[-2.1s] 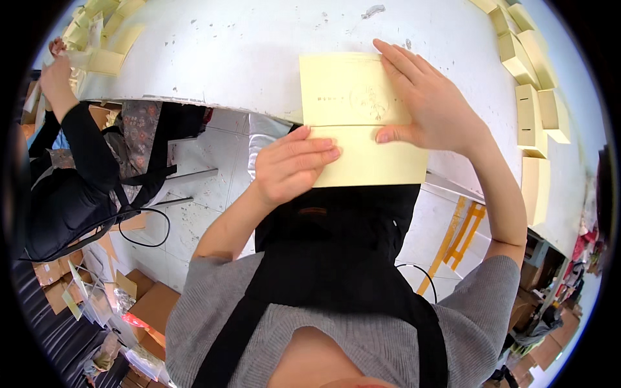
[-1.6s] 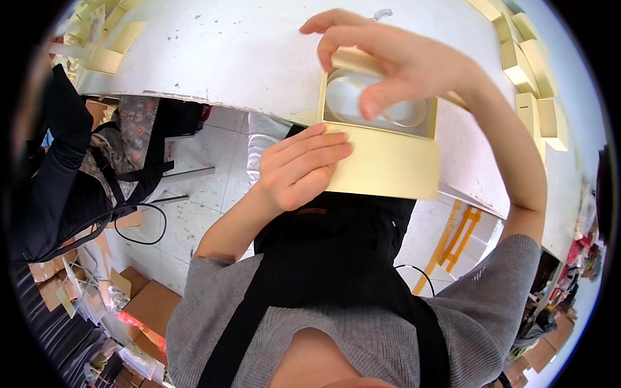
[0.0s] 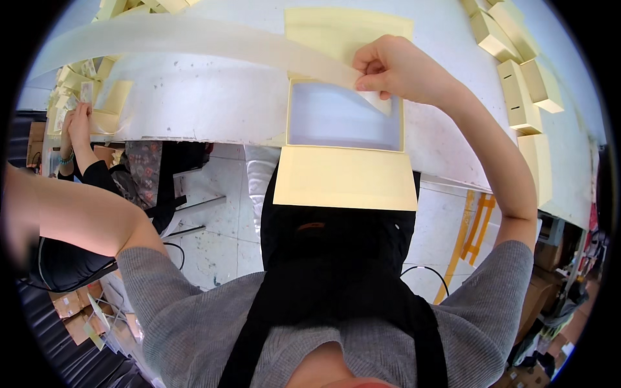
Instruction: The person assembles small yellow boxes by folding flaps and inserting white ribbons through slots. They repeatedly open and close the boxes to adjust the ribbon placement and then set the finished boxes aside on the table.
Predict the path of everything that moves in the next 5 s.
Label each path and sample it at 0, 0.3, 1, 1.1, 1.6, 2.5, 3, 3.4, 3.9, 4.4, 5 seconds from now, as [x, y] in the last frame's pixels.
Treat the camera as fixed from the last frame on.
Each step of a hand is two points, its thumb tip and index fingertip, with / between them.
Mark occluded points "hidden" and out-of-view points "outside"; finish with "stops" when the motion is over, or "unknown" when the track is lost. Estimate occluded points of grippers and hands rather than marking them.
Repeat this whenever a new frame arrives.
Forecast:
yellow floral gift box: [346, 114] [346, 114] [350, 150] [350, 151] [348, 151] [374, 109] [374, 97] [367, 109] stops
white satin ribbon: [184, 35] [272, 46] [258, 141] [268, 147] [278, 145] [297, 145] [319, 109] [362, 86] [385, 84] [354, 98] [363, 101]
right hand: [359, 81]/[373, 82] [361, 72]/[375, 78] [377, 119]/[380, 112] [383, 116]/[386, 109] [383, 127]/[385, 127] [387, 118]/[392, 117] [378, 109]/[390, 108] [342, 65]/[337, 58] outside [389, 81]/[335, 50] [360, 75]/[341, 59]

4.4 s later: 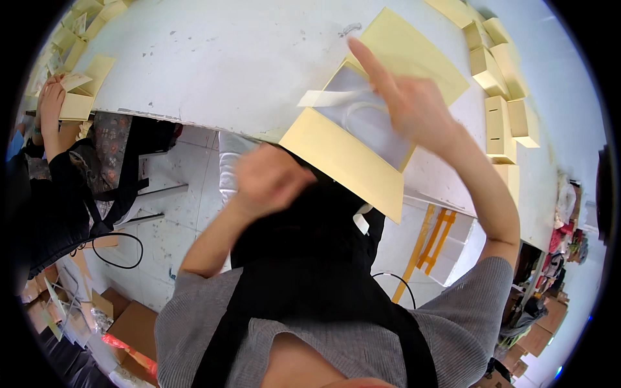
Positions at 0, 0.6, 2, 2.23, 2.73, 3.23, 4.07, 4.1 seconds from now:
yellow floral gift box: [367, 116] [367, 116] [360, 124] [358, 121] [365, 125] [283, 14] outside outside
white satin ribbon: [354, 105] [369, 110] [336, 120] [343, 135] [359, 140] [241, 87] [181, 48] [181, 48]
left hand: [310, 173]/[299, 171] [335, 88]/[344, 82] [310, 160]/[299, 147] [323, 156]/[310, 145] [250, 225]/[248, 223] [263, 199]/[249, 184] [366, 177]/[358, 113] [355, 163]/[344, 101]
right hand: [390, 95]/[349, 54] [368, 84]/[357, 66] [345, 152]/[344, 148] [349, 139]/[332, 140] [395, 216]/[381, 174] [286, 61]/[311, 7] [448, 105]/[437, 91] [453, 104]/[450, 88]

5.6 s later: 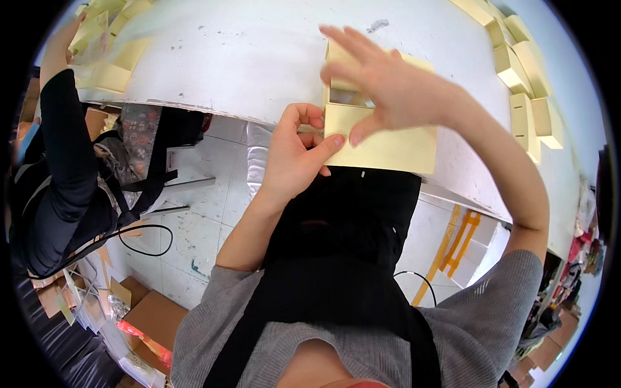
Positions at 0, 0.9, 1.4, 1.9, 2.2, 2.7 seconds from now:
yellow floral gift box: [378, 109] [388, 116] [388, 116] [388, 116] [368, 135] [376, 140]
white satin ribbon: [354, 98] [385, 118] [295, 51] [340, 28] [307, 103] [298, 113]
left hand: [342, 140]/[322, 110] [342, 92]/[343, 82] outside [323, 174]/[357, 88] [338, 181]/[358, 160] [339, 183]/[359, 166]
right hand: [355, 119]/[327, 70] [376, 97]/[384, 96] unknown

